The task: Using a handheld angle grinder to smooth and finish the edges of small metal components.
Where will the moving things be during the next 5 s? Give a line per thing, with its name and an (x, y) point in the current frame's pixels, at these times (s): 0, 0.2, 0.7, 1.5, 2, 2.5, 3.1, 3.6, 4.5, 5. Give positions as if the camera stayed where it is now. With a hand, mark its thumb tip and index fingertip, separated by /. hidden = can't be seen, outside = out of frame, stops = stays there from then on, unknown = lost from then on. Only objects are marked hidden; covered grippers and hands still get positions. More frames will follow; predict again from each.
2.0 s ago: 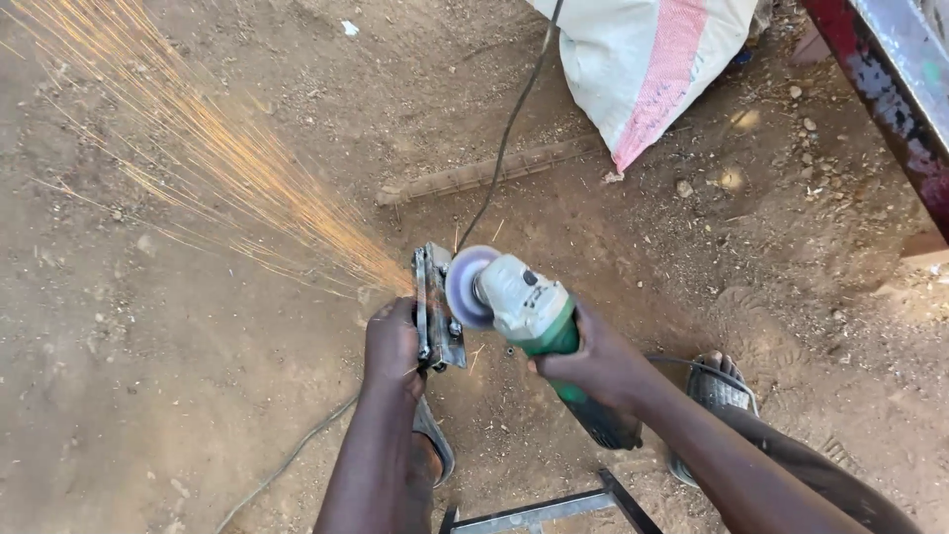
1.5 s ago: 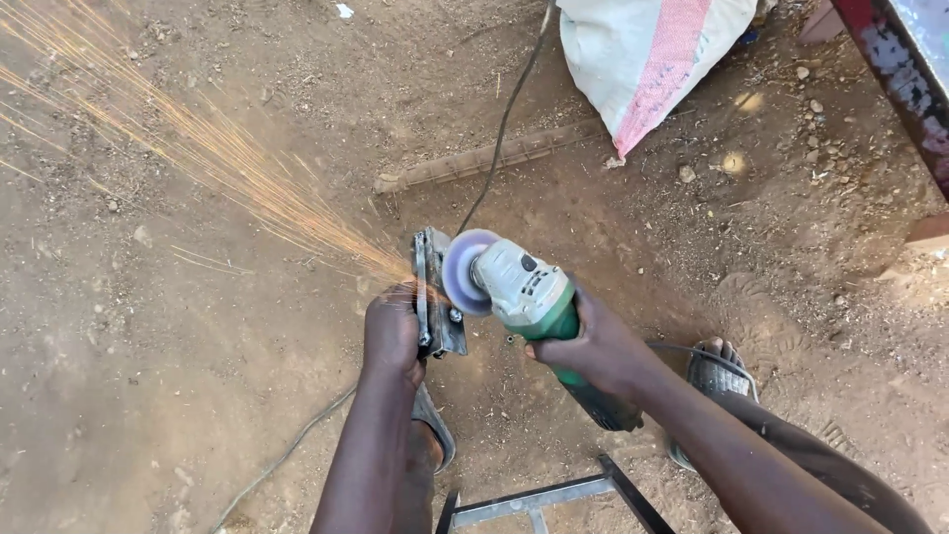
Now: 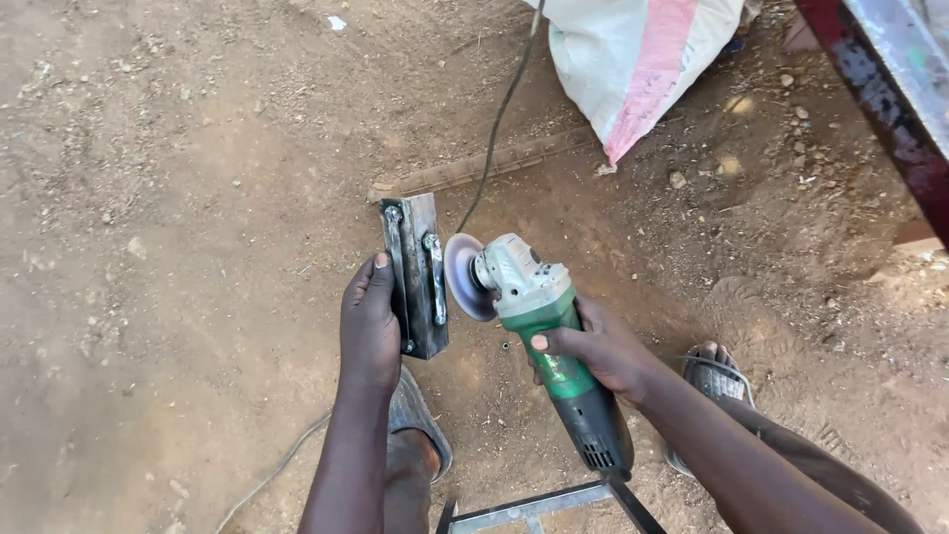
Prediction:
green angle grinder: (543, 320) (531, 333) (536, 330) (535, 342) (537, 332) (540, 332) (535, 342) (539, 341) (537, 340) (540, 352)
welded metal bracket with rods: (415, 276) (399, 288) (418, 302) (410, 296) (420, 301) (420, 300) (410, 296) (417, 299) (420, 305) (414, 299)
left hand: (382, 257)/(404, 257) (371, 254)/(389, 253) (387, 258)/(404, 277) (380, 256)/(399, 273) (394, 259)/(412, 280) (391, 257)/(411, 278) (377, 255)/(396, 275) stops
right hand: (533, 348)/(530, 316) (526, 365)/(518, 325) (534, 362)/(522, 324) (531, 374)/(521, 332) (532, 369)/(522, 327) (535, 373)/(521, 328) (532, 372)/(520, 330) (538, 371)/(523, 331) (537, 369)/(526, 329) (536, 379)/(520, 337)

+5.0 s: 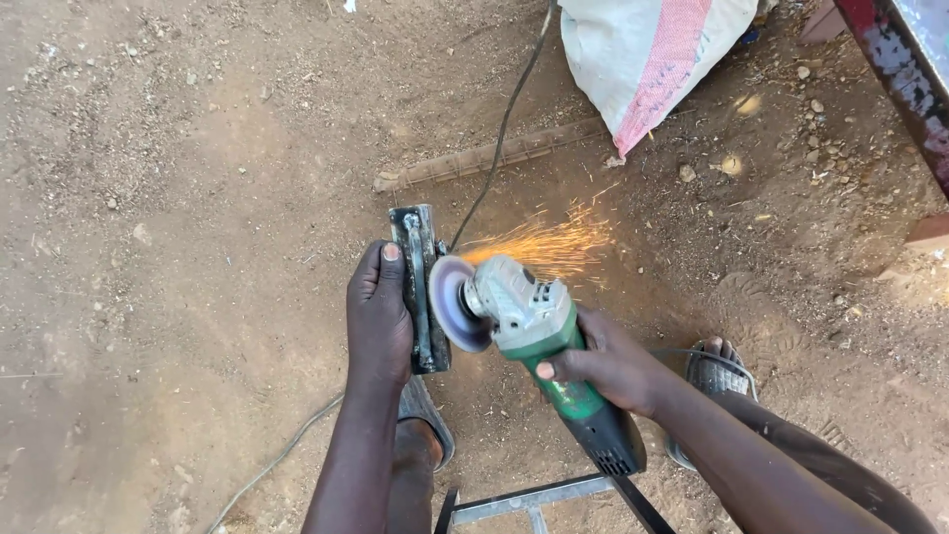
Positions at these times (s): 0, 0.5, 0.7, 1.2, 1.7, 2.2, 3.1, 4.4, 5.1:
green angle grinder: (547, 343) (547, 333) (545, 323) (547, 343) (548, 343) (553, 326) (582, 275) (548, 345) (541, 382)
welded metal bracket with rods: (421, 288) (426, 291) (424, 289) (421, 294) (417, 292) (437, 302) (464, 323) (395, 286) (375, 281)
left hand: (390, 247)/(408, 265) (395, 250)/(412, 266) (392, 252)/(410, 269) (391, 251)/(407, 261) (389, 252)/(406, 264) (415, 253)/(428, 265) (450, 277)/(468, 280) (356, 247)/(372, 255) (328, 242)/(346, 252)
right hand: (543, 369)/(527, 327) (549, 366)/(530, 325) (551, 368)/(532, 326) (546, 374)/(528, 330) (551, 375)/(529, 339) (554, 360)/(537, 326) (560, 318)/(571, 264) (536, 386)/(527, 340) (541, 422)/(515, 367)

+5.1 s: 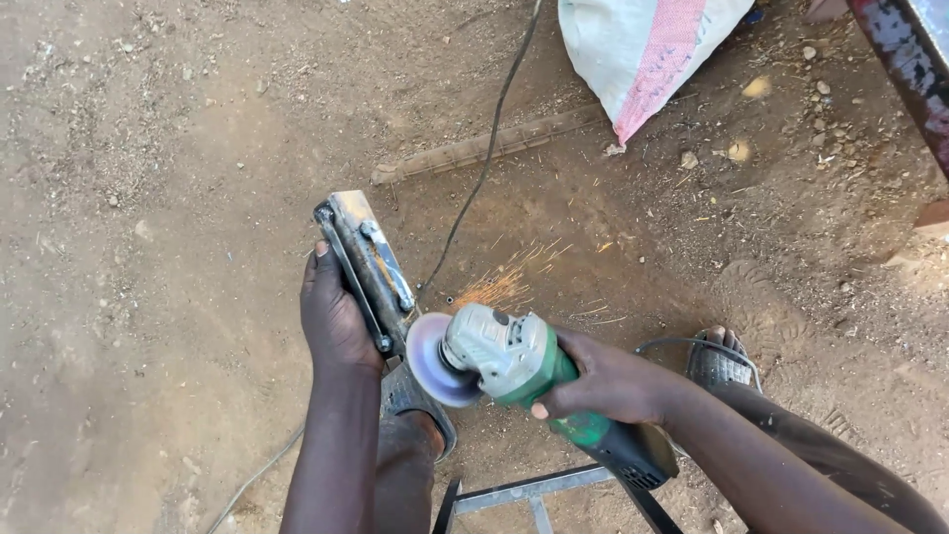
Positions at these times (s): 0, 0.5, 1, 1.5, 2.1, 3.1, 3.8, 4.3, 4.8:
green angle grinder: (537, 374) (547, 318) (553, 307) (559, 290) (560, 305) (561, 305) (564, 308) (568, 281) (582, 269)
welded metal bracket with rods: (368, 274) (351, 259) (408, 261) (430, 253) (434, 256) (435, 253) (427, 249) (372, 263) (459, 305)
left hand: (320, 236)/(338, 246) (284, 233)/(319, 233) (363, 247)/(372, 247) (383, 244)/(402, 230) (381, 246)/(417, 231) (395, 243)/(422, 229) (356, 246)/(394, 228) (355, 256)/(358, 242) (474, 319)/(467, 298)
right hand: (536, 414)/(511, 359) (538, 362)/(536, 325) (541, 336)/(546, 313) (547, 316)/(553, 307) (554, 340)/(547, 313) (559, 338)/(547, 308) (554, 338)/(547, 300) (558, 310)/(563, 288) (562, 308)/(583, 266)

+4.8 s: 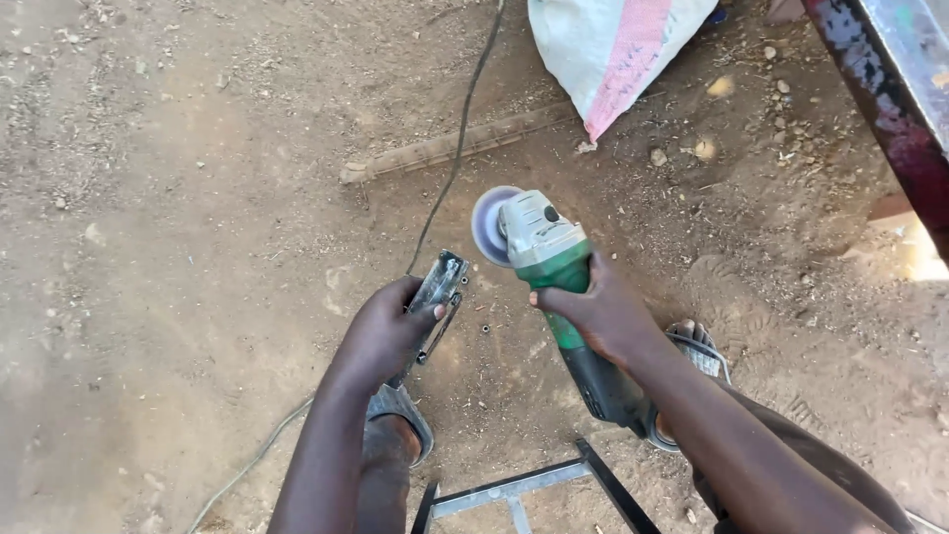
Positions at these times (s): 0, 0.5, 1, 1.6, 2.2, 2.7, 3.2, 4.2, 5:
green angle grinder: (556, 266) (554, 269) (546, 284) (535, 287) (531, 293) (536, 285) (540, 286) (537, 283) (546, 282)
welded metal bracket with rods: (433, 304) (435, 288) (442, 297) (442, 300) (436, 303) (442, 320) (446, 326) (450, 326) (426, 286)
left hand: (448, 318)/(441, 297) (436, 314)/(439, 290) (446, 313)/(441, 299) (441, 319)/(438, 306) (439, 316)/(432, 307) (457, 332)/(450, 316) (456, 329)/(453, 304) (456, 327)/(460, 306) (421, 312)/(420, 289)
right hand: (536, 306)/(557, 263) (532, 309)/(553, 259) (520, 319)/(551, 271) (511, 318)/(540, 275) (514, 326)/(541, 280) (514, 321)/(542, 273) (514, 317)/(546, 273) (514, 321)/(539, 274) (528, 320)/(550, 272)

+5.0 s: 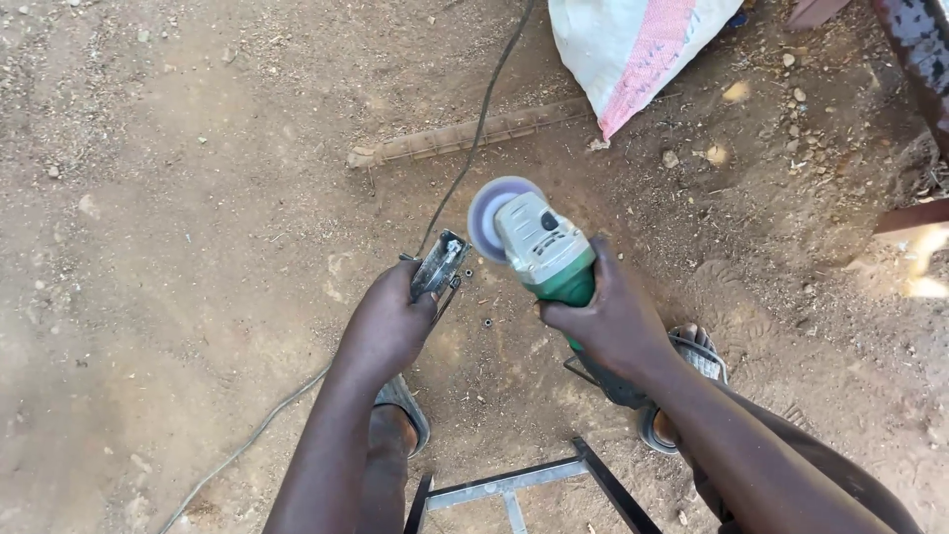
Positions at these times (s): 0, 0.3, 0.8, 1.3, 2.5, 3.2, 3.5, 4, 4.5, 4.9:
green angle grinder: (562, 276) (557, 284) (556, 283) (563, 281) (541, 304) (516, 350) (553, 296) (534, 315) stops
welded metal bracket with rods: (436, 276) (443, 283) (465, 307) (450, 298) (378, 258) (354, 250) (347, 260) (364, 251) (368, 251) (353, 249)
left hand: (432, 302)/(429, 278) (444, 307)/(440, 280) (462, 332)/(464, 301) (450, 322)/(451, 290) (362, 224)/(365, 237) (321, 218)/(329, 230) (312, 228)/(319, 238) (336, 223)/(334, 233) (347, 222)/(345, 231) (324, 218)/(325, 222)
right hand: (543, 313)/(564, 266) (536, 322)/(560, 278) (537, 325)/(560, 271) (546, 327)/(568, 269) (524, 346)/(544, 291) (511, 395)/(523, 331) (537, 340)/(556, 290) (522, 361)/(537, 308) (521, 369)/(533, 316) (529, 363)/(539, 313)

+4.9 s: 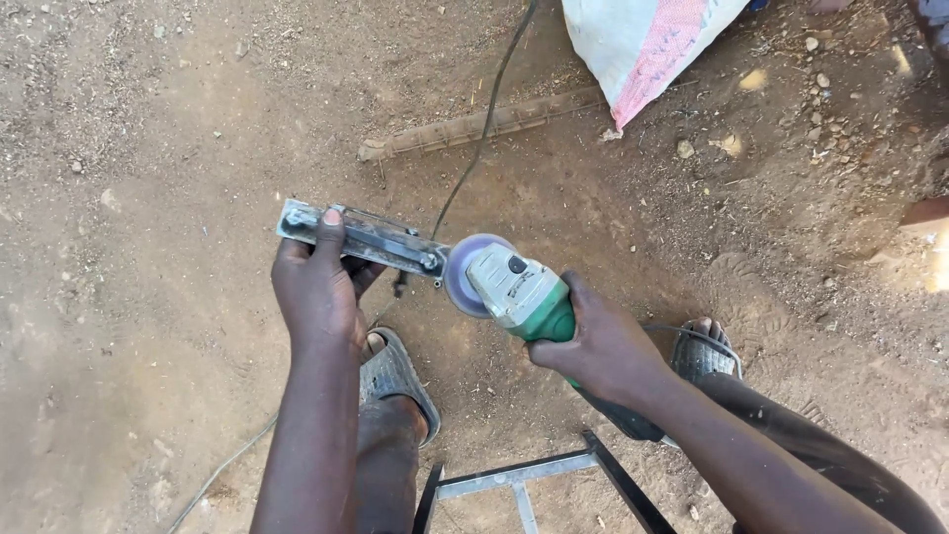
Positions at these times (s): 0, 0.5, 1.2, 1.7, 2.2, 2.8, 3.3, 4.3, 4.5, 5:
green angle grinder: (544, 311) (547, 300) (542, 310) (555, 293) (557, 296) (554, 305) (551, 324) (566, 296) (558, 294) (552, 293)
welded metal bracket with rods: (363, 240) (354, 233) (385, 240) (439, 255) (452, 265) (442, 263) (380, 248) (398, 250) (408, 249) (412, 242)
left hand: (335, 210)/(336, 213) (328, 207)/(324, 210) (373, 216)/(368, 209) (368, 221)/(394, 228) (369, 216)/(443, 225) (396, 199)/(425, 228) (359, 212)/(360, 212) (332, 204)/(371, 200) (348, 206)/(377, 214) (338, 203)/(382, 212)
right hand: (537, 356)/(548, 306) (532, 343)/(548, 294) (529, 360)/(543, 308) (540, 336)/(557, 288) (544, 339)/(559, 286) (539, 351)/(555, 292) (537, 368)/(555, 304) (544, 338)/(560, 288) (541, 334)/(550, 292) (546, 330)/(542, 304)

